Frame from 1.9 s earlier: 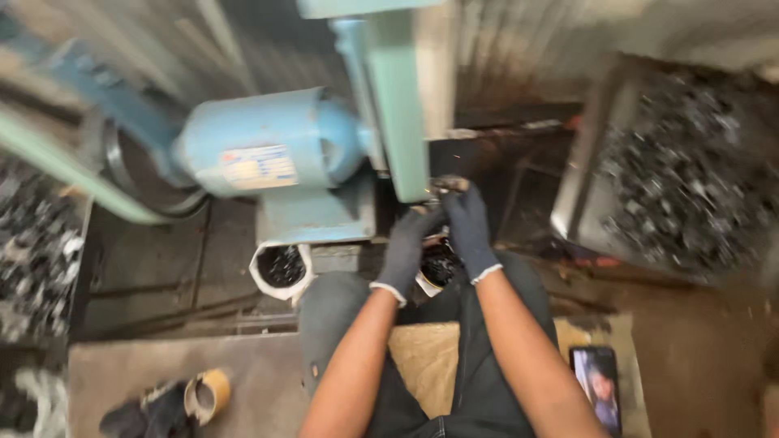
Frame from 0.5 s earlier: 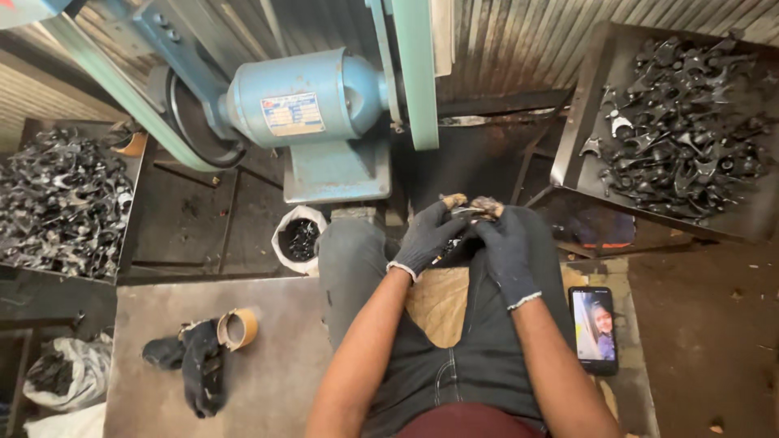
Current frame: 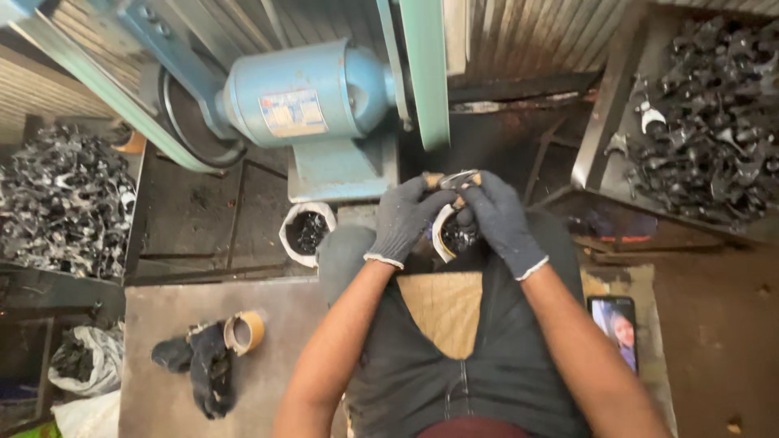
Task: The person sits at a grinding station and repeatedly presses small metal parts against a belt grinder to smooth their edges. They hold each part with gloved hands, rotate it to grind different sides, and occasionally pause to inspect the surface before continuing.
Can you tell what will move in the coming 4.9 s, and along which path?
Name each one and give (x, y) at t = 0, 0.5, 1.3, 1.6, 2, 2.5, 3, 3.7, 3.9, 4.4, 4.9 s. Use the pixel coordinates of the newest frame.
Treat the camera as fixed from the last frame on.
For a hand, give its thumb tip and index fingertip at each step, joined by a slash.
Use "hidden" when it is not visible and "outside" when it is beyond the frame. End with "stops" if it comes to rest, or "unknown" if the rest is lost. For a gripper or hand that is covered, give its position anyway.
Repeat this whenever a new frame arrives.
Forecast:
small forked metal part: (456, 181) (442, 172) (451, 167) (477, 170) (451, 177) (452, 174) (451, 179) (435, 170) (449, 167) (468, 159) (453, 187)
left hand: (447, 200)/(435, 201) (431, 175)/(429, 185) (446, 170)/(444, 177) (464, 177)/(458, 175) (445, 172)/(445, 174) (443, 171)/(443, 186) (442, 185)/(441, 175) (432, 173)/(427, 182) (445, 174)/(440, 182) (466, 169)/(466, 171) (450, 188)/(449, 184)
right hand: (467, 193)/(458, 191) (447, 172)/(449, 176) (461, 167)/(457, 165) (481, 174)/(479, 162) (463, 182)/(462, 180) (458, 178)/(454, 178) (459, 177)/(453, 180) (447, 168)/(447, 172) (463, 169)/(461, 168) (481, 158)/(476, 156) (397, 197)/(388, 178)

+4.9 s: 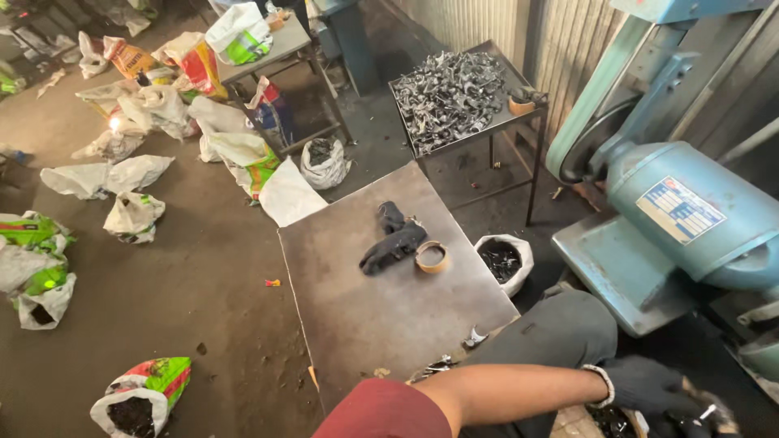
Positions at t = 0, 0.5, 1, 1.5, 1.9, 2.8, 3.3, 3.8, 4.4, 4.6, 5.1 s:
small forked metal part: (707, 411) (731, 404) (736, 399) (723, 389) (714, 418) (733, 419) outside hidden hidden hidden hidden
small forked metal part: outside outside outside outside outside outside outside outside outside outside (728, 406)
left hand: (708, 410)/(704, 405) (722, 399)/(720, 410) (724, 400)/(725, 404) (725, 383)/(706, 383) (709, 407)/(694, 420) (722, 408)/(699, 407) (755, 410)/(743, 418) outside/(663, 431) outside outside/(734, 430) (712, 394)/(692, 384)
right hand: (641, 348)/(652, 329) (720, 411)/(722, 391) (721, 406)/(722, 385) (717, 392)/(719, 377) (697, 421)/(714, 395) (737, 427)/(758, 416) outside outside outside outside (720, 410)/(712, 402)

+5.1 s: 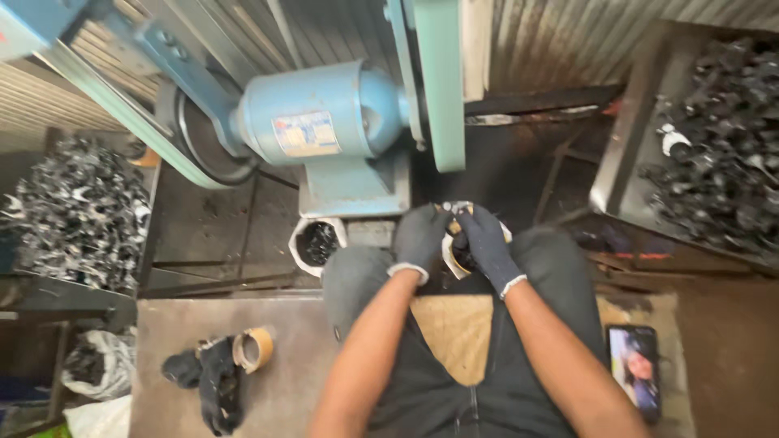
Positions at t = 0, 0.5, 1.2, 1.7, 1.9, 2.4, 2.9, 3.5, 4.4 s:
small forked metal part: (456, 208) (460, 191) (484, 205) (452, 188) (470, 183) (483, 208) (478, 205) (456, 189) (469, 199)
left hand: (449, 205)/(441, 208) (449, 194)/(445, 208) (472, 209)/(471, 213) (444, 194)/(439, 207) (465, 187)/(460, 196) (471, 212)/(470, 204) (471, 210)/(460, 209) (449, 192)/(456, 197) (463, 202)/(468, 197)
right hand: (462, 205)/(457, 203) (468, 194)/(466, 190) (491, 219)/(494, 211) (463, 194)/(460, 191) (482, 190)/(480, 185) (491, 216)/(496, 208) (485, 211)/(491, 207) (467, 190)/(467, 187) (479, 207)/(485, 204)

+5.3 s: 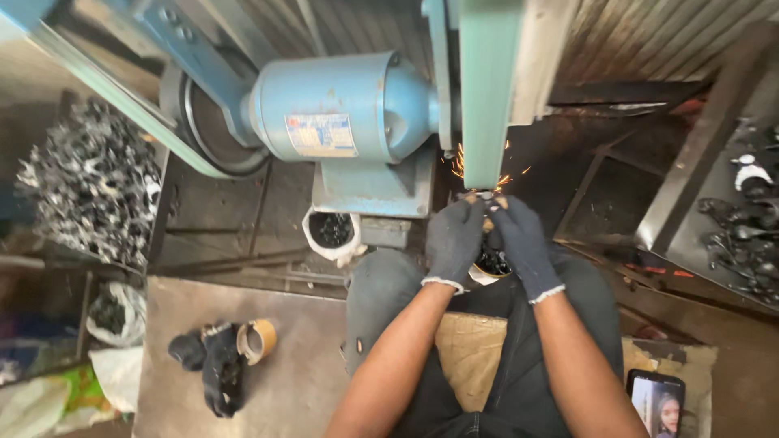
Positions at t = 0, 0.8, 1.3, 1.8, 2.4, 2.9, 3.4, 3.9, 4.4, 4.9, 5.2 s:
small forked metal part: (486, 197) (482, 232) (471, 226) (471, 205) (487, 196) (495, 199) (482, 247) (487, 246) (484, 197) (486, 211) (484, 196)
left hand: (481, 202)/(474, 211) (467, 238)/(471, 216) (460, 216)/(446, 228) (467, 211)/(459, 217) (485, 209)/(477, 217) (482, 213)/(484, 209) (472, 252)/(476, 252) (473, 250)/(485, 250) (482, 204)/(483, 206) (480, 212)/(472, 210) (476, 199)/(471, 199)
right hand: (494, 206)/(488, 206) (491, 239)/(486, 239) (482, 228)/(483, 225) (487, 210)/(488, 207) (505, 200)/(500, 201) (507, 213)/(509, 197) (481, 272)/(495, 235) (483, 277)/(478, 240) (483, 202)/(476, 193) (480, 225)/(476, 200) (478, 207)/(473, 191)

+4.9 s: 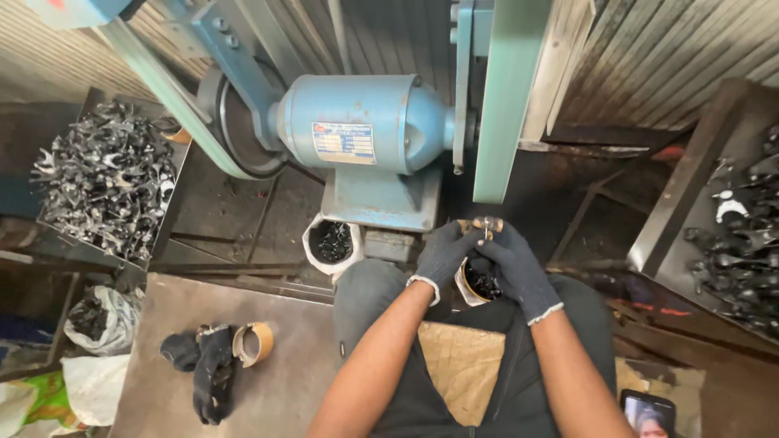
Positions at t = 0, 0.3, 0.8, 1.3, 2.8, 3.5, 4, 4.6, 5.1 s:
small forked metal part: (487, 230) (486, 216) (485, 225) (504, 229) hidden hidden hidden hidden hidden
small forked metal part: hidden hidden hidden hidden hidden (769, 328) (591, 271) (506, 290) (522, 292)
left hand: (481, 230)/(473, 230) (479, 218)/(473, 219) (478, 225)/(480, 232) (492, 232)/(489, 228) (541, 335)/(543, 338) (540, 356)/(549, 328) (527, 308)/(527, 282) (496, 301)/(495, 272) (509, 300)/(514, 277)
right hand: (481, 243)/(478, 220) (480, 225)/(475, 211) (481, 242)/(474, 221) (499, 242)/(500, 218) (680, 437)/(730, 422) (739, 332)/(758, 337) (597, 288)/(592, 274) (509, 302)/(507, 294) outside/(730, 415)

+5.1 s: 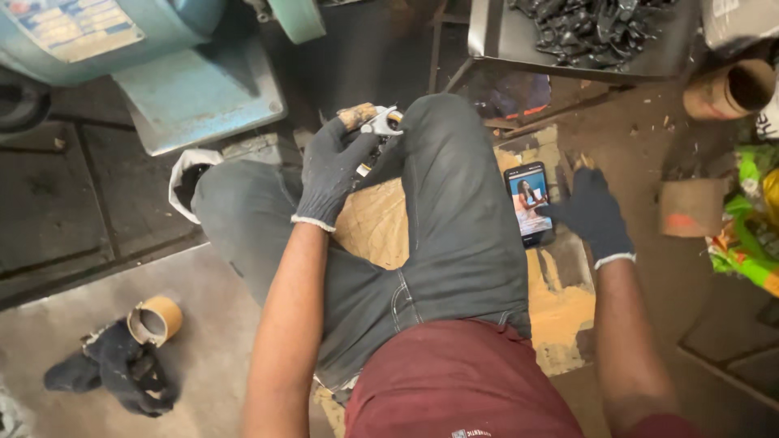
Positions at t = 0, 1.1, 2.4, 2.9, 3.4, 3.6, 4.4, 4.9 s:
small forked metal part: (381, 122) (371, 135) stops
left hand: (371, 134)/(369, 112) (363, 139)/(356, 119) (361, 146)/(349, 133) (361, 146)/(349, 128) (360, 141)/(348, 133) (358, 142)/(348, 128) (363, 137)/(354, 120) (363, 140)/(354, 126)
right hand: (537, 199)/(576, 151) (377, 142)/(376, 140) (371, 147)/(375, 143) (369, 148)/(373, 144) (367, 149)/(373, 146) (366, 152)/(371, 146) (370, 149)/(373, 144) (371, 147)/(377, 147)

